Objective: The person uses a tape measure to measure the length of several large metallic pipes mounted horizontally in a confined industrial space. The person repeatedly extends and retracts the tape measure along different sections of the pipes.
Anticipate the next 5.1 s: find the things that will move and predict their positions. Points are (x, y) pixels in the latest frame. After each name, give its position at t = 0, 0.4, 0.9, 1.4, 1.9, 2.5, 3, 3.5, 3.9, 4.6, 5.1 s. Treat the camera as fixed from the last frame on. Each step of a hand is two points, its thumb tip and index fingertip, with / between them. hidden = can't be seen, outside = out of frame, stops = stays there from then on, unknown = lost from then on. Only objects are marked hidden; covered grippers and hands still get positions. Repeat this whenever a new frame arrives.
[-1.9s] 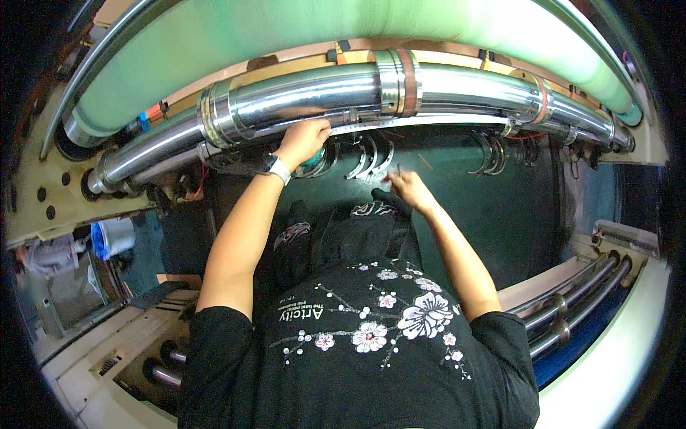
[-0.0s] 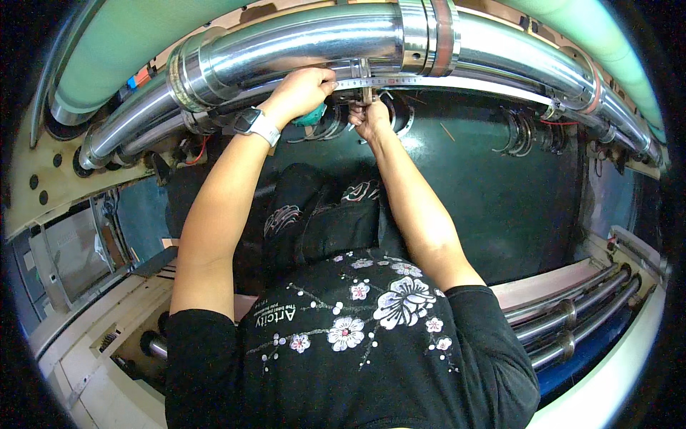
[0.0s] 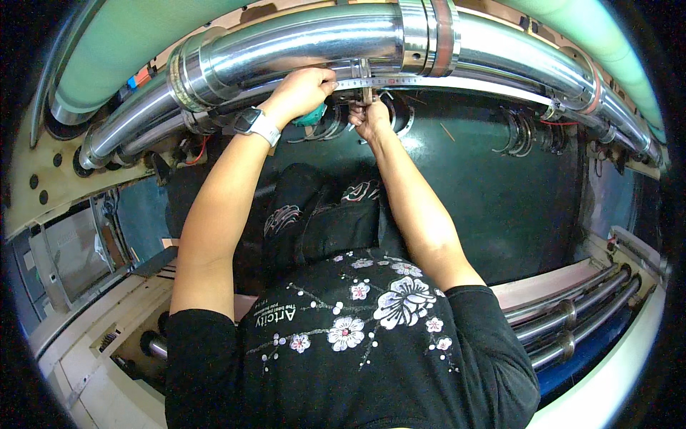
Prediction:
green tape measure: hidden (310, 115) (311, 114) (311, 113) (311, 113) (322, 152) (256, 187) (240, 199) (242, 193) (231, 194) (231, 191)
metal hex key: (359, 105) (359, 106) (359, 105) (358, 106) (355, 120) (381, 171) (351, 117) (372, 101) (374, 97) (378, 105) hidden
small steel shaft collar: (360, 71) (360, 70) (360, 68) (361, 69) (361, 69) (348, 92) stops
right hand: (370, 92)/(361, 97) (367, 93)/(360, 96) (367, 93)/(360, 96) (367, 92)/(359, 96) (368, 90)/(359, 97) (384, 174)/(386, 175) (365, 123)/(370, 123) (372, 120)/(375, 121) (375, 120)/(380, 121) (381, 122)/(385, 122) (375, 109)/(378, 105)

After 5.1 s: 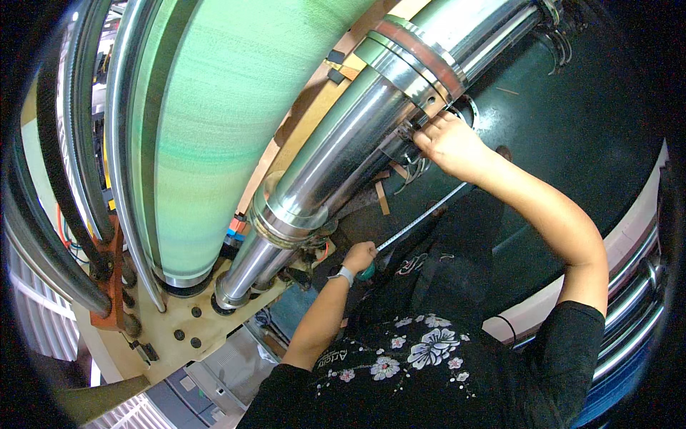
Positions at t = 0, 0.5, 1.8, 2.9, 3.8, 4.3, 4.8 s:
green tape measure: (367, 270) (371, 266) (372, 276) (401, 260) (397, 260) stops
metal hex key: hidden hidden (412, 169) (294, 123) (303, 113) (306, 109) (364, 163)
large steel collar with red band: (413, 64) (428, 62) (402, 78) (358, 122) (352, 124) (347, 127) (335, 138)
left hand: (377, 252)/(374, 253) (379, 249)/(374, 251) (383, 258)/(379, 261) (403, 240)/(399, 244) (400, 239)/(395, 242) stops
right hand: (432, 147)/(431, 141) (440, 139)/(439, 133) (417, 171)/(428, 174) (310, 114)/(314, 107) (316, 117)/(319, 108) (323, 110)/(322, 104) (379, 152)/(385, 137)

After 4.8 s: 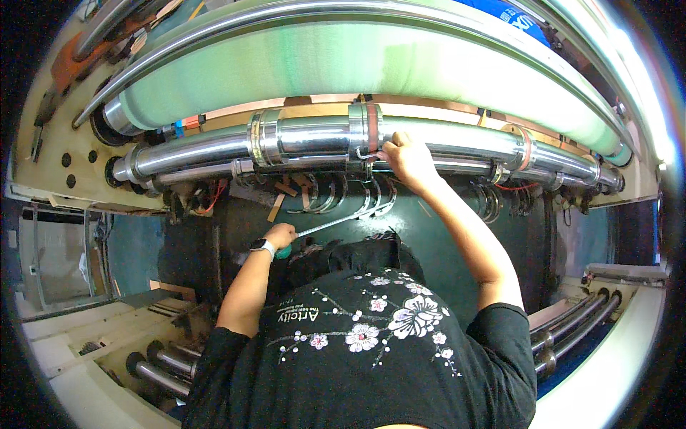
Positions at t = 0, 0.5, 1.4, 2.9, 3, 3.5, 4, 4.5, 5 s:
green tape measure: (283, 250) (276, 258) (245, 250) (220, 274) (218, 271) (195, 218) (197, 198) stops
metal hex key: (366, 156) (365, 110) (350, 165) (268, 187) (279, 193) (322, 218) (301, 208) (267, 193) (266, 196)
left hand: (297, 236)/(292, 237) (291, 243)/(285, 244) (263, 237)/(258, 238) (232, 258)/(228, 260) (229, 255)/(226, 256) (205, 204)/(203, 206) (210, 184)/(209, 183) stops
right hand: (381, 156)/(390, 153) (375, 150)/(379, 138) (350, 172)/(339, 182) (275, 194)/(281, 195) (280, 199)/(287, 200) (322, 222)/(329, 228) (301, 205)/(296, 217) (279, 177)/(269, 183) (280, 178)/(267, 185)

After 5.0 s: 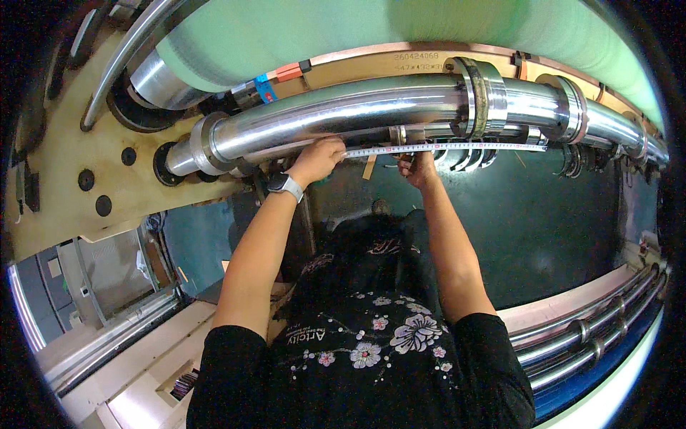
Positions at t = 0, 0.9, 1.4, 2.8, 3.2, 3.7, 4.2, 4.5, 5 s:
green tape measure: (325, 172) (322, 171) (317, 175) (288, 178) (288, 179) (286, 175) stops
metal hex key: (405, 161) (401, 165) (390, 162) (348, 169) (346, 166) (351, 164) (336, 170) (334, 165) (330, 165)
small steel shaft collar: (406, 135) (409, 138) (394, 133) (338, 141) (333, 142) (340, 137) (326, 142) (324, 140) (320, 138)
left hand: (344, 153)/(338, 155) (343, 158)/(334, 159) (343, 156)/(337, 158) (309, 160)/(305, 162) (305, 160)/(301, 160) (309, 160)/(305, 162) (309, 160)/(309, 160) (308, 155)/(310, 154) (306, 154)/(306, 153)
right hand: (421, 137)/(405, 147) (425, 135)/(403, 138) (411, 138)/(391, 143) (361, 142)/(344, 151) (360, 150)/(348, 155) (359, 143)/(348, 148) (349, 142)/(332, 147) stops

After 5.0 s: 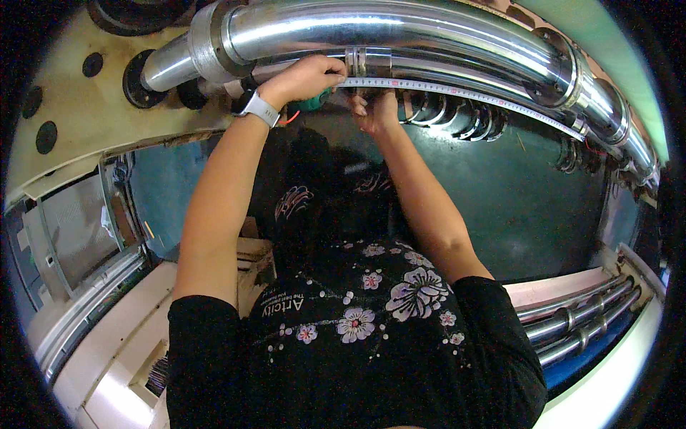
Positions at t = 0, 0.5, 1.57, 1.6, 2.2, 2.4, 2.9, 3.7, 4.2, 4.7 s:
left hand: (343, 80)/(340, 80) (345, 80)/(340, 80) (345, 77)/(342, 75) (345, 77)/(341, 74) (352, 74)/(337, 73) (355, 75)/(339, 72) (349, 77)/(336, 73) (359, 71)/(339, 72) stops

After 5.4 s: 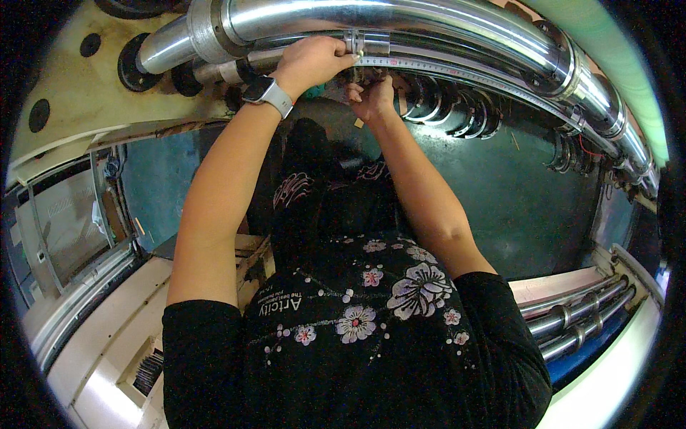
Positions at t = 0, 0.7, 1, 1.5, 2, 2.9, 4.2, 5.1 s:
green tape measure: (313, 89) (314, 88) (312, 87) (320, 85) (318, 87) (320, 87) (311, 166) (256, 222)
metal hex key: (356, 89) (356, 87) (356, 87) (358, 86) (357, 87) (358, 87) (383, 84) (366, 86)
left hand: (358, 59)/(335, 63) (357, 60)/(333, 63) (354, 58)/(334, 61) (357, 60)/(338, 62) (356, 61)/(338, 62) (358, 61)/(337, 63) (336, 160)/(318, 151) (281, 198)/(265, 202)
right hand: (381, 73)/(361, 67) (382, 71)/(360, 66) (383, 70)/(360, 66) (382, 69)/(363, 67) (382, 70)/(362, 67) (386, 72)/(362, 67) (399, 93)/(400, 90) (354, 91)/(351, 95)

